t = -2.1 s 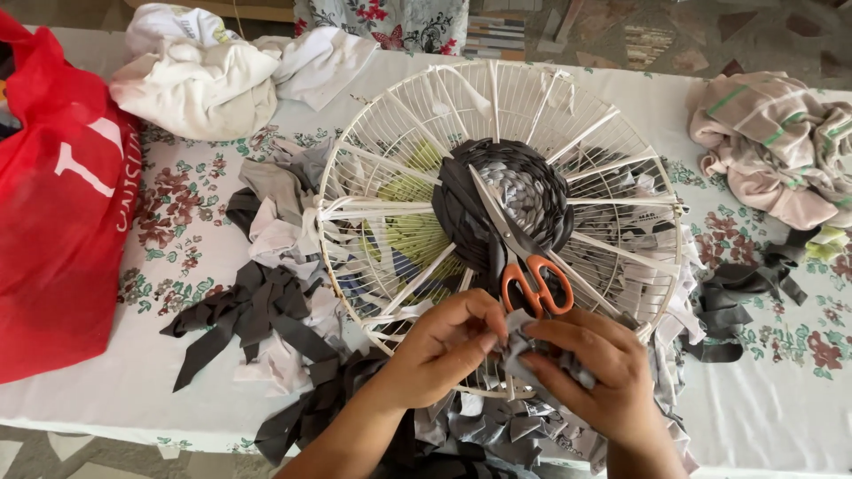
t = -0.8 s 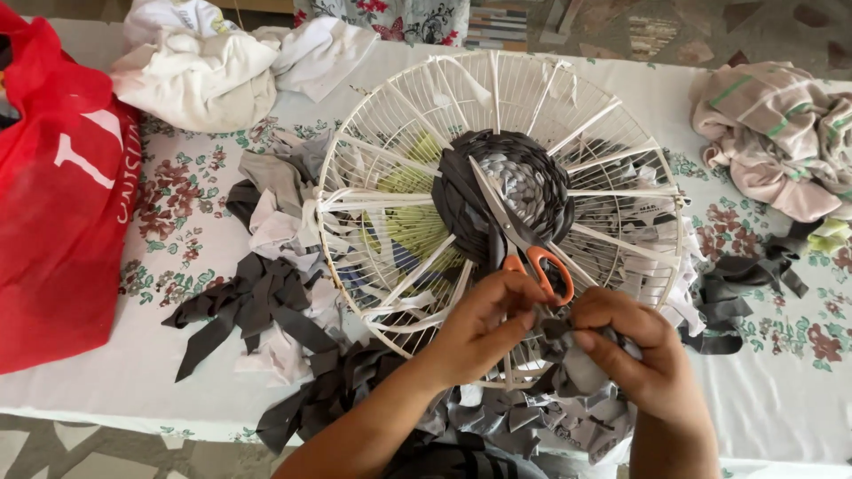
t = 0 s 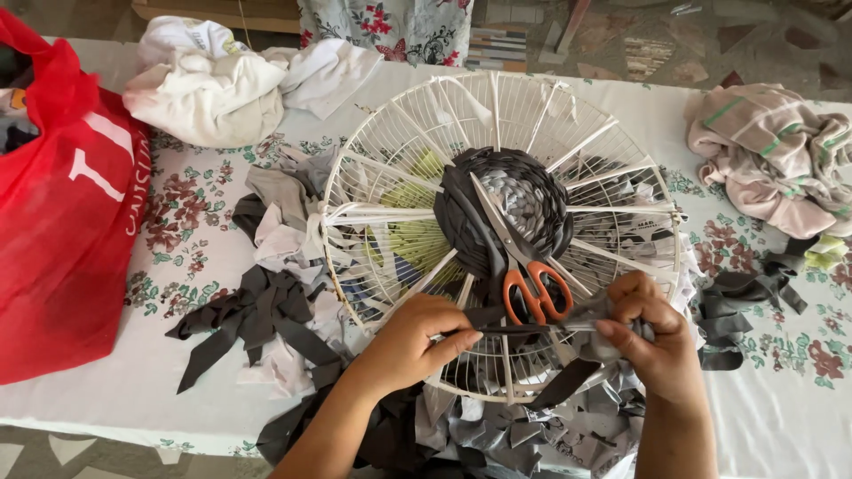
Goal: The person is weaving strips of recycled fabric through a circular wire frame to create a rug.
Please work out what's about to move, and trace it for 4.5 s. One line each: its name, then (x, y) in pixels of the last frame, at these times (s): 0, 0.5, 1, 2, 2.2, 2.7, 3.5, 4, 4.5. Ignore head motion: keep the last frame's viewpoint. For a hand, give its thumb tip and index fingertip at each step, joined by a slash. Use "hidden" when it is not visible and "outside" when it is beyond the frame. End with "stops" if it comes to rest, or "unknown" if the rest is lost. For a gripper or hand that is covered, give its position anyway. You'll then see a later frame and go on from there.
orange-handled scissors: (519, 258) (519, 258) (519, 258) (521, 281) (524, 309) (523, 281) stops
long knotted grey fabric strip: (559, 329) (568, 359) (524, 368) (484, 330) (487, 330) (540, 292) (554, 323) (507, 244) (539, 278)
left hand: (479, 341)/(464, 346) (520, 399)/(500, 404) (481, 307)/(522, 282) (507, 236)/(506, 229) (543, 248)/(538, 249) (532, 304)/(542, 275) (539, 370)/(544, 270) (309, 242)/(318, 240) (481, 288)/(482, 310)
right hand: (600, 330)/(615, 333) (587, 345)/(588, 326) (548, 431)/(530, 417) (520, 321)/(541, 301) (540, 345)/(541, 327) (561, 312)/(554, 275) (591, 313)/(562, 272) (700, 223)/(692, 214) (624, 291)/(610, 266)

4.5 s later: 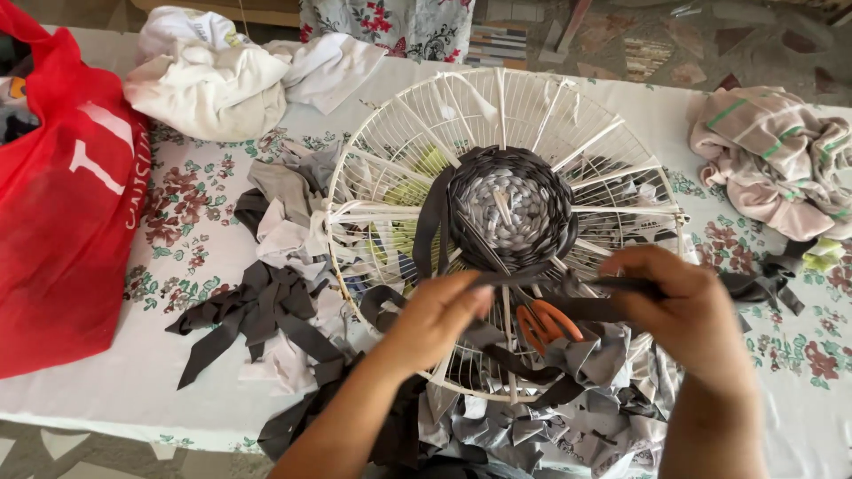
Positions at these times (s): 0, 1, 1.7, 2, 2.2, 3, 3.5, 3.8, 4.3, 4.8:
long knotted grey fabric strip: (539, 279) (563, 338) (550, 337) (549, 339) (543, 345) (538, 329) (546, 342) stops
left hand: (482, 289)/(482, 310) (538, 336)/(543, 315) (536, 319)/(538, 320) (531, 321)/(532, 317) (529, 313)/(528, 315) (511, 307)/(512, 330) (523, 329)/(527, 329) (518, 336)/(516, 323) (525, 340)/(526, 332) (520, 353)/(520, 315)
right hand: (623, 293)/(609, 268) (599, 357)/(604, 323) (556, 331)/(570, 311) (567, 333)/(568, 322) (584, 321)/(577, 318) (593, 326)/(586, 333) (547, 365)/(540, 337) (582, 339)/(575, 332) (570, 346)/(566, 333) (578, 363)/(566, 335)

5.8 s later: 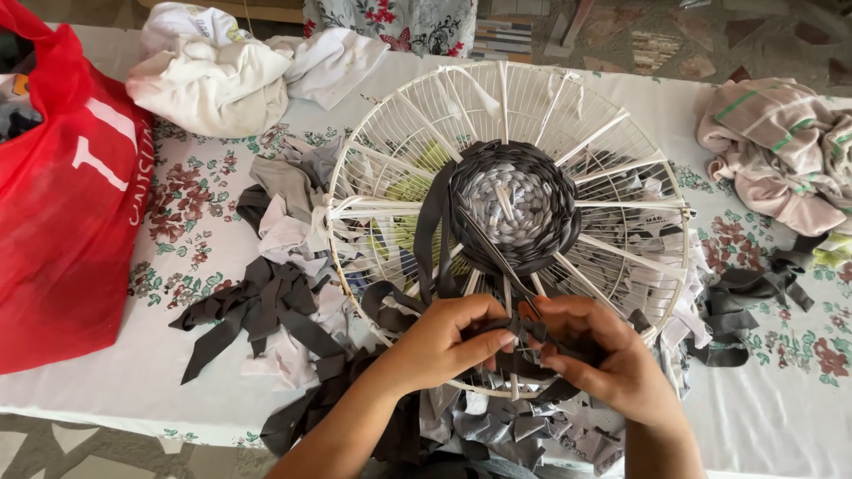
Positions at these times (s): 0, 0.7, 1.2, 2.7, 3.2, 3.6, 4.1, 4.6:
orange-handled scissors: (523, 287) (523, 287) (523, 287) (635, 239) (605, 314) (597, 342) (577, 351) (624, 298)
long knotted grey fabric strip: (528, 339) (538, 343) (534, 361) (531, 337) (496, 323) (516, 341) (523, 346) (527, 347)
left hand: (508, 344)/(504, 337) (533, 343)/(529, 334) (502, 353)/(500, 339) (513, 347)/(520, 309) (491, 325)/(490, 280) (496, 346)/(510, 297) (503, 359)/(524, 316) (499, 366)/(517, 310)
right hand: (550, 368)/(543, 305) (541, 358)/(553, 338) (554, 326)/(545, 304) (566, 265)/(598, 214) (643, 367)/(603, 301) (636, 386)/(587, 329) (618, 395)/(564, 339) (638, 317)/(615, 285)

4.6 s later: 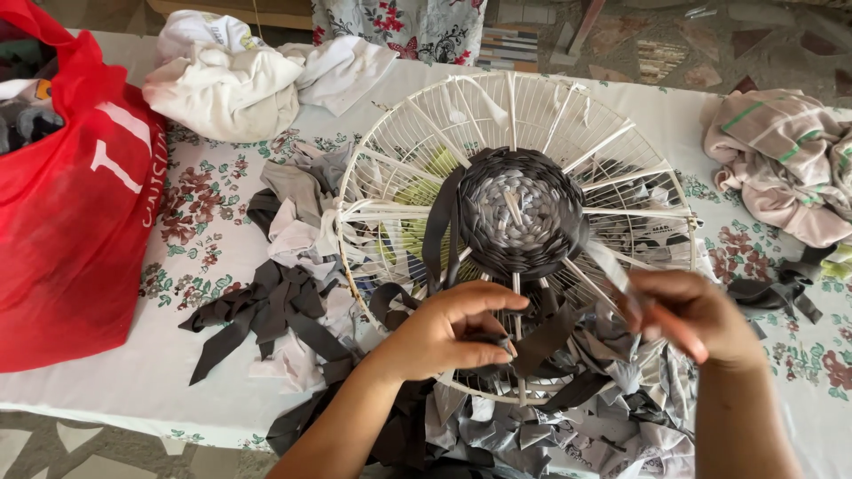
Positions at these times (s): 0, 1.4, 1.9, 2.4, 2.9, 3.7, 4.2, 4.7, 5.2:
orange-handled scissors: (630, 293) (675, 362) (624, 459) stops
long knotted grey fabric strip: (532, 343) (541, 343) (554, 347) (553, 352) (554, 357) (480, 327) (501, 326) (482, 308) (561, 342)
left hand: (504, 363)/(523, 307) (520, 323)/(537, 279) (531, 338)/(555, 295) (528, 366)/(532, 356) (518, 370)/(518, 366) (472, 247)/(433, 269) (506, 402)/(512, 398) (310, 241)/(332, 248) (550, 400)/(564, 330)
right hand: (642, 317)/(620, 285) (676, 385)/(680, 346) (593, 368)/(582, 349) (611, 350)/(576, 347) (662, 345)/(643, 377) (487, 275)/(470, 276) (508, 257)/(472, 235) (611, 303)/(592, 284) (597, 326)/(588, 309)

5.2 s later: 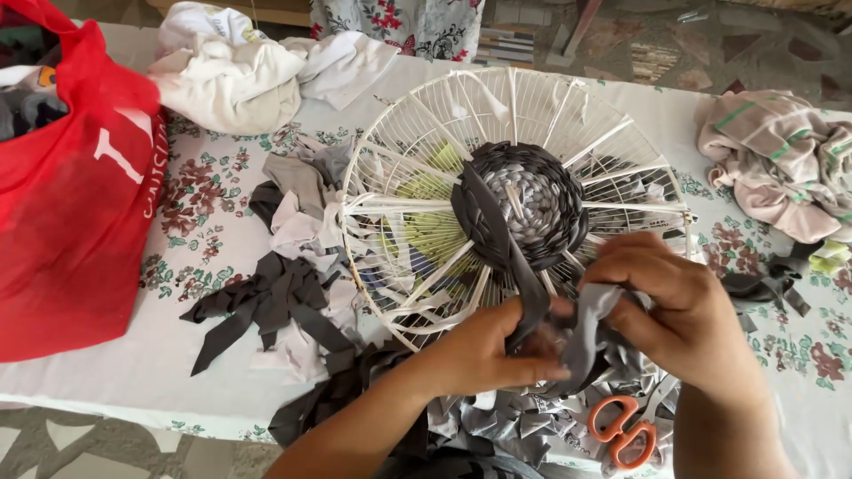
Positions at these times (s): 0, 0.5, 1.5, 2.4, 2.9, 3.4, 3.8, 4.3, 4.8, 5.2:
long knotted grey fabric strip: (566, 326) (469, 312) (558, 315) (486, 320) (472, 295) (468, 292) (503, 285) (463, 276) (420, 248) (464, 297)
left hand: (555, 381)/(568, 315) (311, 203)/(336, 219) (561, 396)/(592, 329) (405, 270)/(421, 252) (431, 272)/(450, 270) (435, 258)/(457, 256) (490, 295)/(498, 244) (467, 295)/(479, 261) (380, 248)/(386, 212) (487, 299)/(478, 269)
right hand: (601, 310)/(593, 293) (589, 351)/(568, 333) (585, 273)/(581, 246) (612, 345)/(604, 341) (690, 323)/(659, 317) (595, 395)/(567, 348) (583, 312)/(561, 293) (462, 378)/(477, 371) (660, 216)/(646, 189) (547, 341)/(530, 310)

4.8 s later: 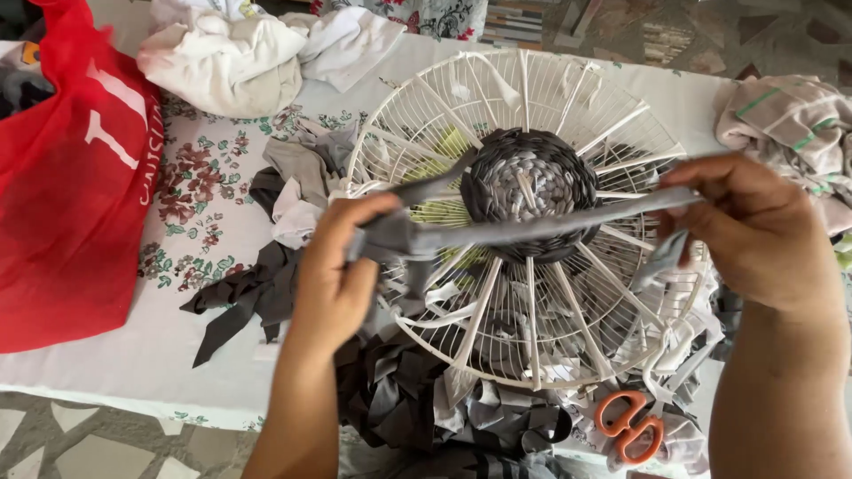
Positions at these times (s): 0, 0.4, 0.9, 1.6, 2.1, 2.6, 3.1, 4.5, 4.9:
long knotted grey fabric strip: (426, 239) (472, 292) (472, 276) (416, 219) (446, 175) (425, 231) (497, 357) (476, 274) (486, 259)
left hand: (384, 240)/(391, 203) (495, 293)/(487, 262) (475, 326)/(478, 324) (393, 203)/(385, 170) (419, 182)/(428, 180) (455, 163)/(449, 188) (432, 223)/(409, 264) (431, 254)/(416, 263) (469, 188)/(456, 176)
right hand: (679, 208)/(665, 179) (561, 340)/(544, 309) (490, 288)/(477, 212) (516, 171)/(506, 159) (443, 235)/(451, 200) (430, 255)/(436, 217) (532, 364)/(508, 356) (522, 288)/(489, 224) (504, 152)/(494, 143)

